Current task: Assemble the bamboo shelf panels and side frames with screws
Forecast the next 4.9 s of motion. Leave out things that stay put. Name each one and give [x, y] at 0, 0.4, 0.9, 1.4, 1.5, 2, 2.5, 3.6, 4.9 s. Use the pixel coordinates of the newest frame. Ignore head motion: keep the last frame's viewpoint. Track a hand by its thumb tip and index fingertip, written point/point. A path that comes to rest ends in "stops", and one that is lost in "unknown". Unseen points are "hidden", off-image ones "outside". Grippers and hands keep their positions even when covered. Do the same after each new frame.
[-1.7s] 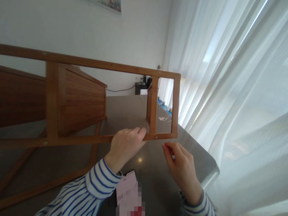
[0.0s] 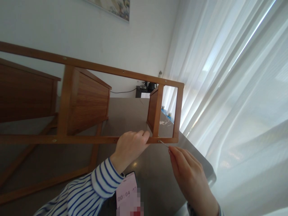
metal hex key: [166, 146] [165, 146] [163, 145] [161, 145] stops
right hand: [174, 157]/[168, 149] [171, 158]/[166, 150] [169, 158]/[163, 153] [163, 148]/[162, 152] [163, 148]/[163, 150] [165, 148]/[162, 141] [165, 152]/[162, 154] [161, 148]/[162, 153] [159, 152]/[155, 151]

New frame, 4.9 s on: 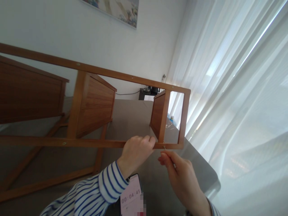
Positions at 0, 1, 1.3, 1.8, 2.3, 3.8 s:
right hand: [165, 158]/[160, 157] [170, 155]/[168, 158] [170, 158]/[168, 152] [168, 157]/[168, 164] [166, 156]/[164, 157] [167, 152]/[164, 162]

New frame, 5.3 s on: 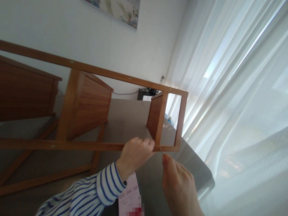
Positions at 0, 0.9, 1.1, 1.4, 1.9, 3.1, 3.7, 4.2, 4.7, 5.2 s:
right hand: [167, 162]/[162, 160] [165, 157]/[165, 159] [165, 157]/[170, 169] [164, 157]/[166, 171] [166, 153]/[164, 170] [164, 160]/[164, 166] [168, 158]/[165, 164] [167, 161]/[166, 157] [164, 162]/[166, 167] [164, 158]/[163, 170]

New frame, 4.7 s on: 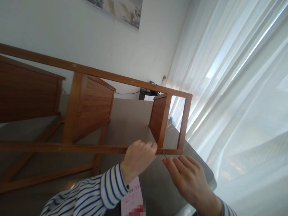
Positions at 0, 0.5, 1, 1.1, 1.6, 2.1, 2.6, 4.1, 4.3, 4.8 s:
right hand: [167, 165]/[169, 170] [167, 161]/[165, 173] [167, 160]/[167, 169] [168, 161]/[167, 162] [168, 169]/[162, 159] [167, 169]/[163, 162] [165, 169]/[163, 164] [168, 168]/[165, 168] [167, 165]/[163, 172] [167, 167]/[165, 167]

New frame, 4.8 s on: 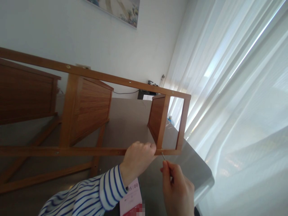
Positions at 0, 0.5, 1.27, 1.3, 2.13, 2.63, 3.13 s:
bamboo side frame with three shelf panels: [87, 113] [87, 113] [87, 114] [86, 114] [90, 116] [91, 102] [93, 94]
metal hex key: [164, 158] [164, 161] [162, 174] [161, 177] stops
brass screw: [162, 152] [162, 154] [162, 154] [162, 154] [164, 161] [164, 141] hidden
left hand: [156, 155]/[150, 154] [155, 156]/[150, 153] [158, 157]/[150, 154] [158, 158]/[150, 154] [131, 175]/[129, 173] [80, 132]/[76, 125] [80, 102]/[79, 102]
right hand: [166, 167]/[164, 167] [168, 171]/[167, 173] [165, 180]/[166, 175] [167, 178]/[168, 171] [179, 141]/[175, 152] [182, 122]/[179, 133] [191, 98]/[191, 103]

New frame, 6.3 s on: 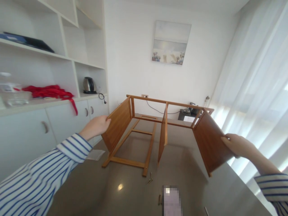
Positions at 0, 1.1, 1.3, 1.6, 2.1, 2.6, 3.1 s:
bamboo side frame with three shelf panels: [164, 129] [171, 139] [172, 140] [172, 140] [176, 138] [178, 137] [178, 136]
left hand: [111, 119]/[107, 124] [125, 122]/[123, 126] [125, 126]/[123, 124] [123, 141]/[122, 139] [130, 139]/[130, 138] [119, 145]/[117, 143] [120, 147]/[117, 149]

